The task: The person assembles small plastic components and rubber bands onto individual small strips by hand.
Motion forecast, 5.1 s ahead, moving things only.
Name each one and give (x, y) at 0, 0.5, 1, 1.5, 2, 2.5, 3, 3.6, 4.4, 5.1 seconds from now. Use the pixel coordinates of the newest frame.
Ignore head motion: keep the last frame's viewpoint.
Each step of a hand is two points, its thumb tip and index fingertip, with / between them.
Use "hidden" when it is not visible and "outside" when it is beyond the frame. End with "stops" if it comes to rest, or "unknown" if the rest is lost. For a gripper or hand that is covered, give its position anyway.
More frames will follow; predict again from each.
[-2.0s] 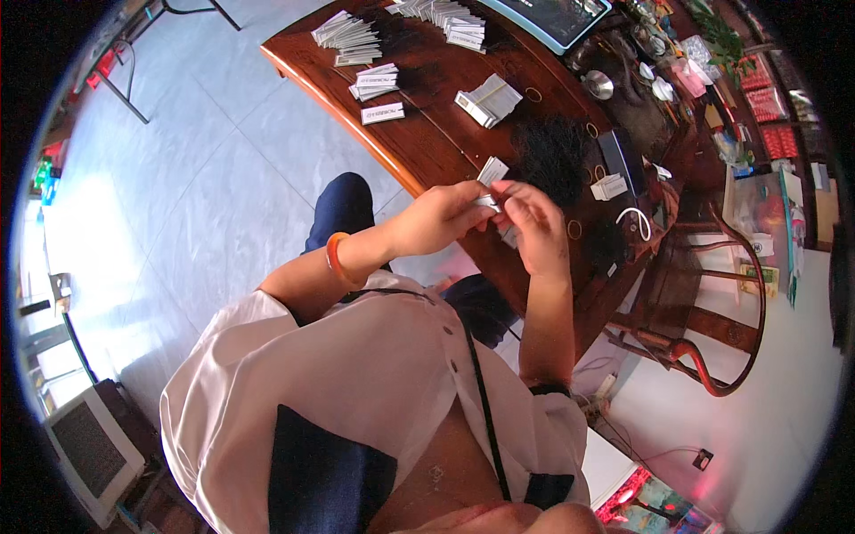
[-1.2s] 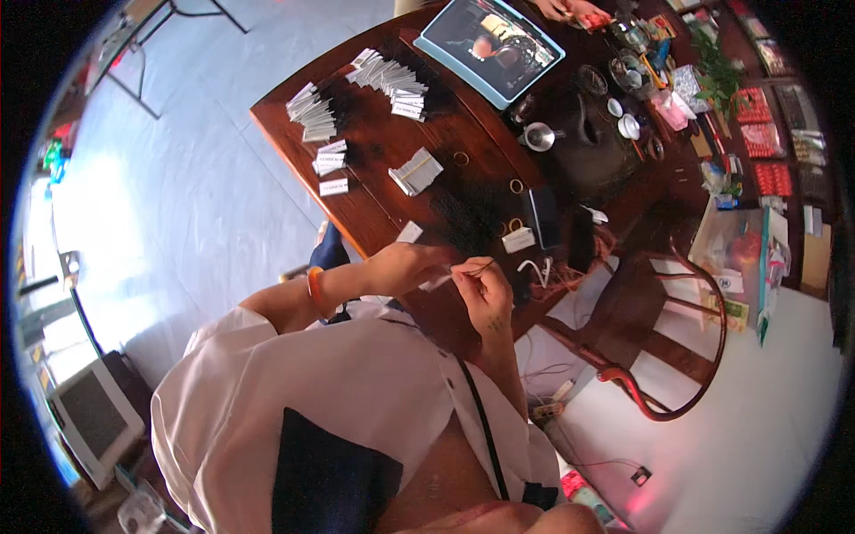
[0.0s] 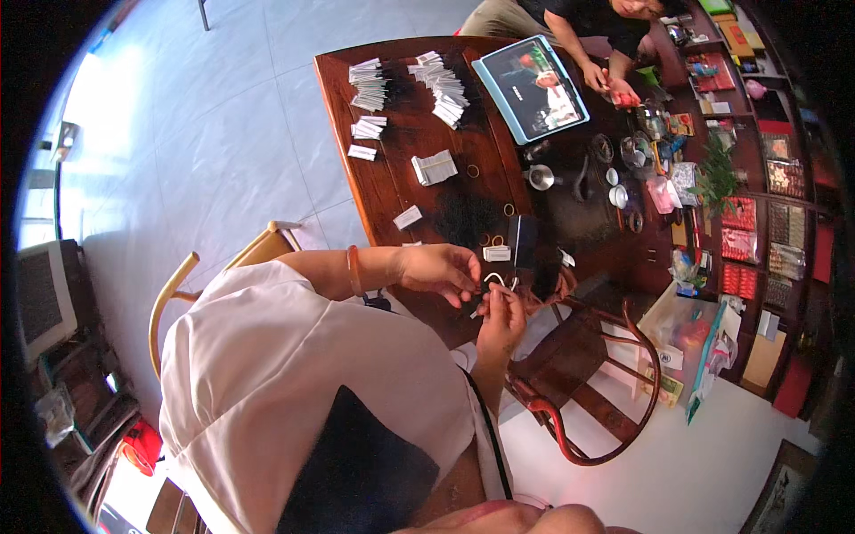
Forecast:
thin black string loop: (481, 290) (469, 320) (431, 321) (461, 311) (460, 322) (452, 300) (444, 296) (442, 288) hidden hidden
left hand: (472, 287)/(476, 279) (448, 326)/(457, 325) (429, 308)/(428, 306) (456, 307)/(460, 301) (461, 310)/(462, 311) (455, 291)/(456, 292) (446, 288)/(447, 288) (440, 282)/(443, 283) (433, 302)/(432, 299) (431, 302)/(432, 295)
right hand: (496, 292)/(493, 285) (489, 315)/(483, 307) (436, 336)/(436, 332) (464, 318)/(472, 314) (467, 350)/(460, 342) (429, 357)/(426, 348) (432, 356)/(440, 350) (459, 352)/(461, 350) (428, 329)/(445, 319) (448, 306)/(452, 298)

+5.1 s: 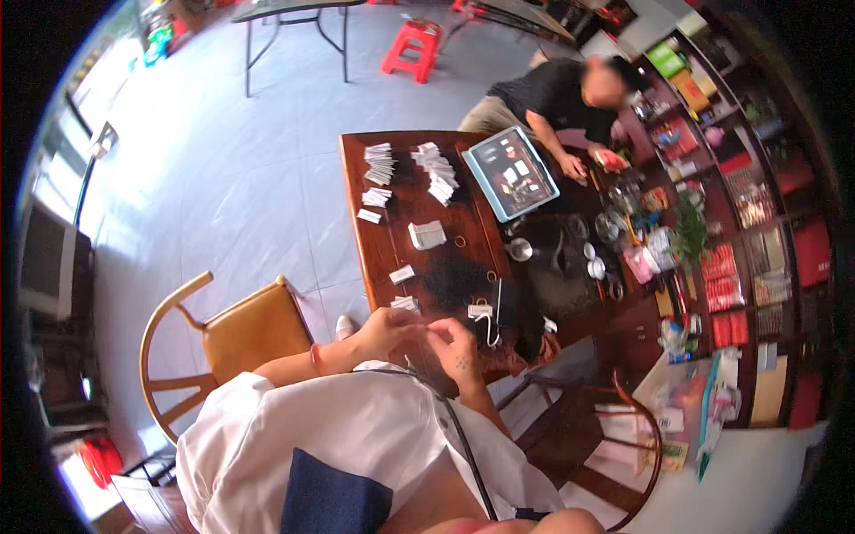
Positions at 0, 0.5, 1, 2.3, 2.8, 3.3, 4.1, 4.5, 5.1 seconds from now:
white paper hang tag: hidden hidden (405, 332) hidden (417, 322) (405, 325) (385, 259) (390, 244) (386, 245)
thin black string loop: hidden (445, 312) (437, 312) (430, 310) (434, 301) (429, 302) hidden hidden hidden
white paper hang tag: hidden hidden hidden hidden hidden hidden hidden (404, 271) (388, 298)
left hand: (419, 329)/(420, 325) (422, 313)/(431, 314) (423, 311)/(427, 315) (420, 318)/(421, 319) (427, 306)/(431, 314) (422, 307)/(426, 314) (390, 263)/(388, 257) (390, 264)/(389, 249) (391, 297)/(394, 304)
right hand: (434, 328)/(437, 321) (451, 307)/(455, 304) (450, 308)/(452, 304) (436, 309)/(431, 305) (449, 291)/(439, 290) (437, 302)/(433, 305) (417, 296)/(421, 292) (398, 279)/(414, 261) (401, 307)/(415, 286)

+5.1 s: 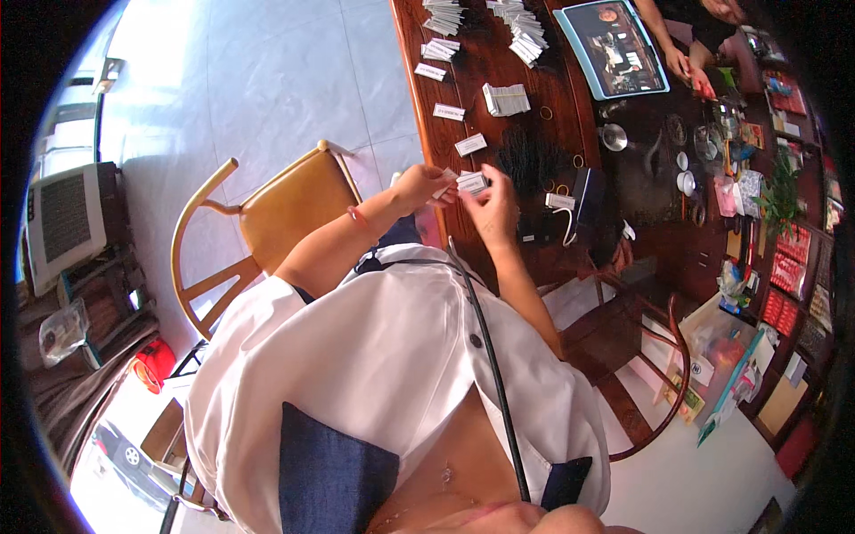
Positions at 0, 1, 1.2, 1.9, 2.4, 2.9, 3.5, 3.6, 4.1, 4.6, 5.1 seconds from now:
white paper hang tag: (450, 178) (440, 169) (463, 180) (470, 181) (468, 184) (464, 187) (448, 172) (446, 166) (456, 165) (467, 177) (482, 179)
thin black string loop: hidden hidden hidden hidden hidden hidden (529, 176) (527, 183) (510, 205) (485, 191) (487, 187)
left hand: (454, 177)/(457, 184) (444, 165)/(449, 171) (461, 175)/(466, 178) (471, 184)/(481, 185) (470, 188)/(476, 190) (467, 192)/(472, 196) (456, 178)/(458, 183) (456, 173)/(455, 176) (470, 177)/(469, 177) (481, 190)/(476, 189) (483, 189)/(483, 187)
right hand: (466, 192)/(486, 168) (502, 186)/(504, 186) (478, 187)/(480, 185) (462, 207)/(483, 170) (456, 211)/(481, 175) (455, 215)/(472, 180) (527, 180)/(532, 179) (526, 186)/(530, 186) (512, 214)/(519, 206) (487, 202)/(491, 191) (487, 190)/(496, 194)

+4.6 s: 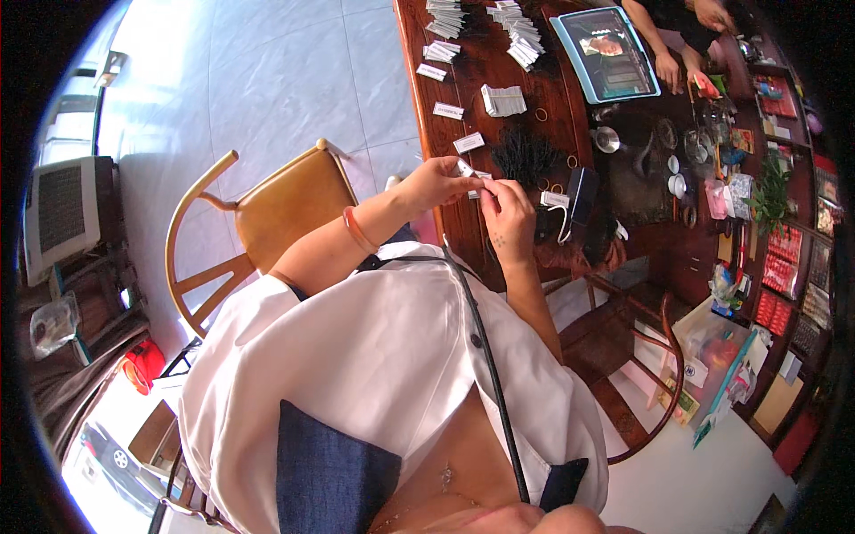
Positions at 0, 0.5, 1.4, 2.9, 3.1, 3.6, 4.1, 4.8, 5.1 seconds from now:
white paper hang tag: (465, 168) (480, 169) (479, 170) (483, 171) (483, 172) (479, 171) (485, 175) (483, 176) (482, 185)
left hand: (478, 181)/(473, 180) (481, 178)/(481, 177) (475, 185)/(475, 170) (478, 186)/(478, 176) (474, 185)/(481, 172) (468, 181)/(481, 163) (475, 185)/(482, 173) (480, 182)/(482, 180) (486, 188)/(488, 183)

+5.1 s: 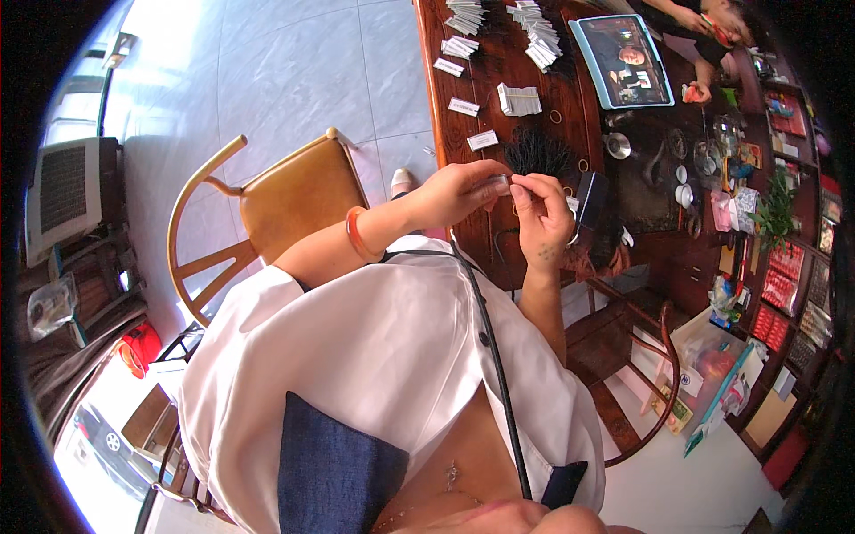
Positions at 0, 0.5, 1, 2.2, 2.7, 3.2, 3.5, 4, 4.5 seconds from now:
thin black string loop: (512, 180) (522, 186) (526, 195) (518, 191) (515, 188) (525, 193) (519, 191) (503, 195) (511, 197)
right hand: (514, 190)/(520, 179) (520, 194)/(521, 186) (556, 188)/(555, 182) (530, 186)/(518, 176) (532, 187)/(527, 187) (515, 194)/(520, 192) (530, 192)/(533, 191) (508, 204)/(516, 197) (502, 211)/(523, 196)

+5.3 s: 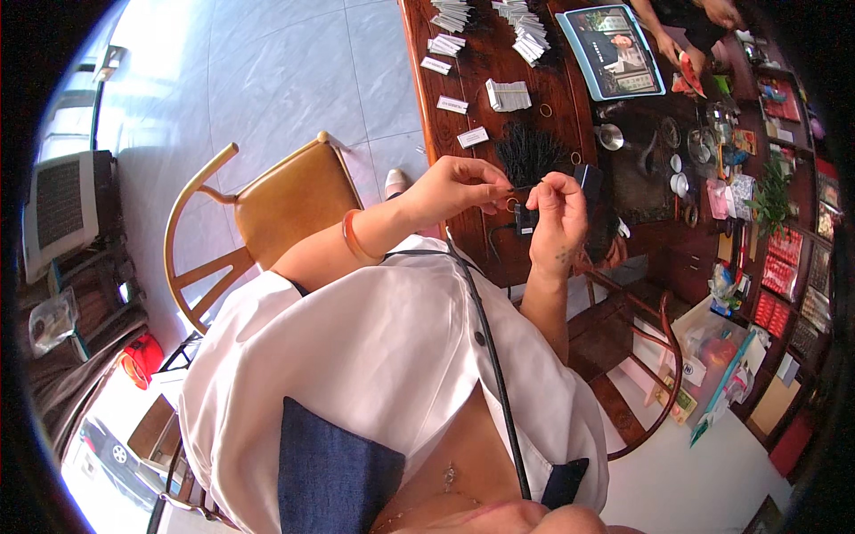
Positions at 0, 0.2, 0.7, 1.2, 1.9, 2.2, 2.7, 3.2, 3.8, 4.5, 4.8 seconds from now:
white paper hang tag: hidden hidden hidden hidden (485, 207) (480, 206) (462, 215) (462, 154) (462, 106) (457, 120) (457, 120)
thin black string loop: (524, 187) (521, 188) (517, 189) (511, 186) (503, 189) (493, 189) (480, 201) hidden hidden hidden hidden
white paper hang tag: hidden hidden hidden hidden hidden hidden hidden hidden (471, 138) (456, 175) (446, 173)
left hand: (503, 189)/(509, 190) (502, 192)/(503, 191) (497, 192)/(500, 190) (501, 194)/(504, 189) (495, 177)/(504, 187) (492, 187)/(493, 191) (485, 201)/(480, 210) (472, 175)/(466, 182) (476, 111)/(470, 103) (461, 163)/(459, 168) (456, 165)/(457, 172)
right hand: (542, 185)/(544, 181) (540, 184)/(542, 180) (525, 185)/(526, 170) (515, 185)/(513, 178) (524, 174)/(518, 166) (501, 190)/(498, 185) (485, 208)/(489, 199) (480, 181)/(484, 177) (465, 147)/(491, 135) (472, 180)/(488, 158) (518, 170)/(524, 166)

